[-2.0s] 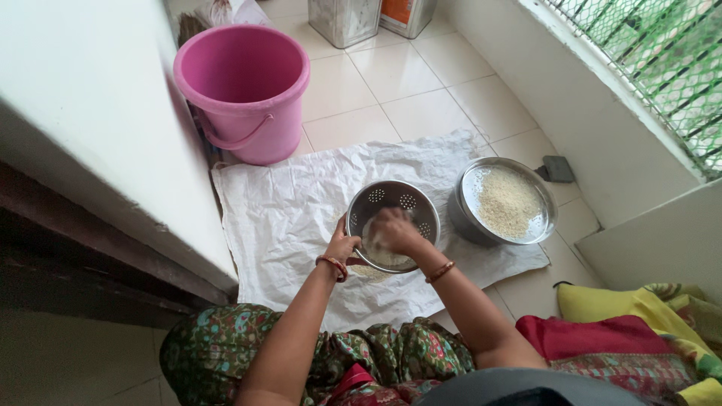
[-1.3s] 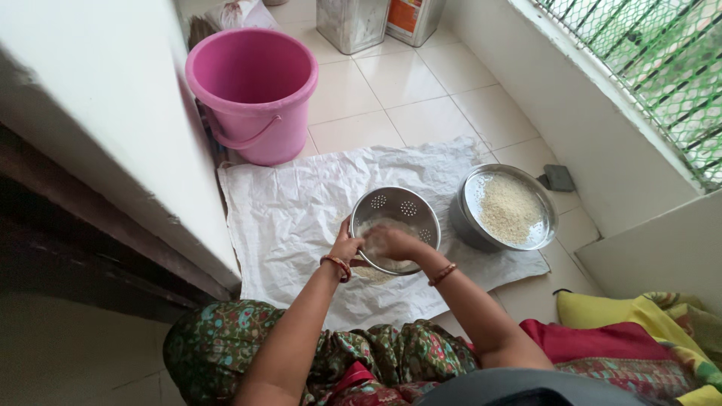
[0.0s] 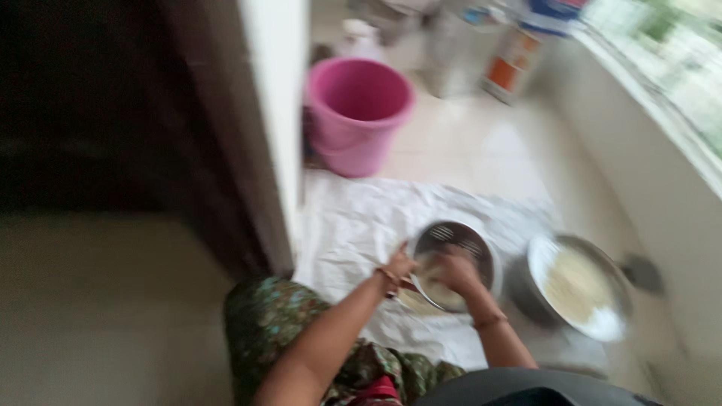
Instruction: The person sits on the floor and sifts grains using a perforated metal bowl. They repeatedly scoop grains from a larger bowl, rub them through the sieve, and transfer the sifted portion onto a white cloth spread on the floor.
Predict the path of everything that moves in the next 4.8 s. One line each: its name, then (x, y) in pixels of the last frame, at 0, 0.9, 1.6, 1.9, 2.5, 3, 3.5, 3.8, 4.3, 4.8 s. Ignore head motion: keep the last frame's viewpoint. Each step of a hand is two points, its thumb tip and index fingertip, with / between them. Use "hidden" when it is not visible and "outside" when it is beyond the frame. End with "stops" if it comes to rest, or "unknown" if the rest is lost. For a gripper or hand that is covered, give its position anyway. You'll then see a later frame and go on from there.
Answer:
left hand: (419, 267)/(409, 240) (419, 269)/(411, 253) (422, 273)/(424, 249) stops
right hand: (437, 283)/(434, 266) (444, 264)/(442, 250) (447, 285)/(449, 265) (426, 289)/(426, 270) (441, 276)/(444, 253) (435, 283)/(433, 266) (439, 281)/(441, 257) (436, 287)/(432, 265) (436, 284)/(450, 256) (439, 274)/(441, 256)

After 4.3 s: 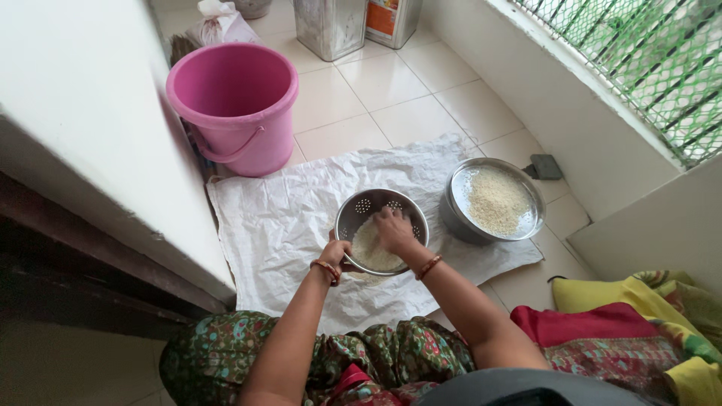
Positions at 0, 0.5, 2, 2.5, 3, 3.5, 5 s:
left hand: (351, 250)/(344, 227) (352, 250)/(345, 229) (349, 248)/(345, 234) (349, 247)/(349, 240) (347, 246)/(343, 227) (339, 225)/(333, 212) (355, 250)/(346, 225)
right hand: (369, 255)/(374, 224) (369, 245)/(366, 226) (360, 254)/(361, 235) (366, 263)/(359, 247) (375, 227)/(374, 220) (398, 222)/(395, 208) (375, 248)/(369, 236)

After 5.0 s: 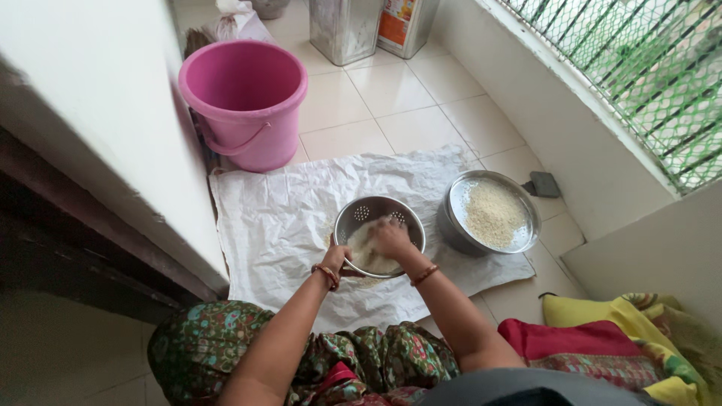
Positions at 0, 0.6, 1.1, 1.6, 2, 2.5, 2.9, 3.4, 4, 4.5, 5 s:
right hand: (372, 254)/(367, 241) (358, 260)/(361, 250) (375, 251)/(372, 239) (369, 246)/(369, 231) (373, 236)/(371, 225) (369, 240)/(366, 222) (363, 249)/(361, 227) (366, 255)/(357, 246) (354, 262)/(350, 245) (366, 248)/(362, 231) (381, 250)/(370, 256)

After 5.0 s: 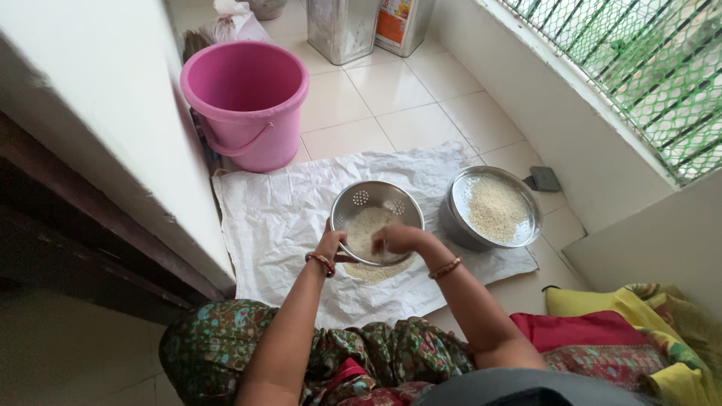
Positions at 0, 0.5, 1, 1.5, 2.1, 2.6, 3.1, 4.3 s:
left hand: (346, 240)/(341, 215) (350, 240)/(344, 214) (350, 242)/(345, 213) (349, 241)/(342, 210) (348, 239)/(342, 213) (346, 237)/(342, 216) (348, 235)/(344, 212) (348, 218)/(342, 199)
right hand: (383, 242)/(373, 249) (362, 236)/(369, 214) (383, 209)/(376, 205) (380, 260)/(381, 230) (386, 198)/(378, 194) (375, 246)/(368, 234) (369, 231)/(362, 221) (373, 226)/(356, 216)

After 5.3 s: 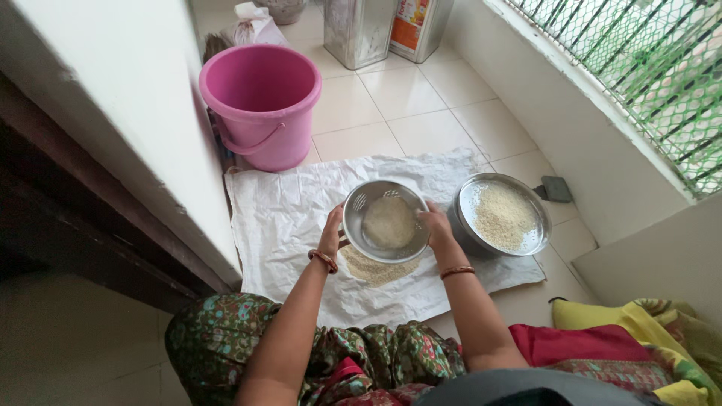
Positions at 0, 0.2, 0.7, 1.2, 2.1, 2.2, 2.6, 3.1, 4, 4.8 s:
left hand: (338, 209)/(342, 203) (342, 210)/(345, 204) (346, 213)/(344, 209) (350, 230)/(343, 218) (361, 251)/(351, 225) (364, 248)/(354, 225) (360, 246)/(351, 221) (360, 244)/(350, 219) (355, 243)/(345, 218) (355, 240)/(343, 214)
right hand: (419, 208)/(420, 196) (418, 208)/(418, 197) (413, 218)/(413, 207) (416, 221)/(418, 210) (377, 242)/(378, 228) (369, 248)/(366, 233) (374, 239)/(369, 223) (374, 254)/(368, 242) (365, 258)/(366, 246) (404, 226)/(396, 233)

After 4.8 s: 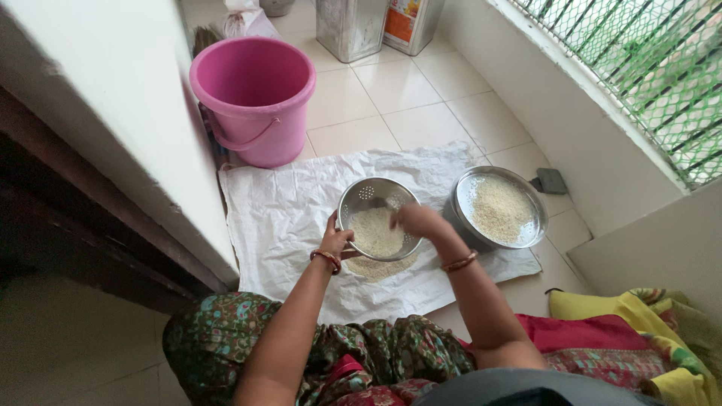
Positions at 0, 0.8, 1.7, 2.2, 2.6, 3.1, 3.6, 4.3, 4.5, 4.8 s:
perforated steel bowl: (381, 219) (384, 221) (384, 222) (396, 213) (388, 218) (375, 226) (382, 204) (501, 167) (534, 163) (555, 163)
round steel plate with rice: (501, 206) (501, 206) (501, 206) (501, 206) (501, 206) (501, 206) (508, 216) (642, 201) (656, 199) (661, 204)
left hand: (353, 236)/(339, 210) (355, 239)/(343, 215) (349, 232)/(343, 211) (344, 213)/(340, 208) (349, 219)/(343, 215) (352, 248)/(342, 237) (363, 231)/(358, 218) (481, 190)/(487, 150) (495, 180)/(527, 150) (505, 174)/(550, 155)
right hand: (401, 222)/(394, 228) (369, 249)/(369, 233) (416, 204)/(420, 185) (421, 215)/(423, 202) (413, 219)/(416, 206) (437, 198)/(439, 187) (548, 242)/(546, 243) (692, 235)/(717, 229) (708, 241)/outside (712, 243)/outside

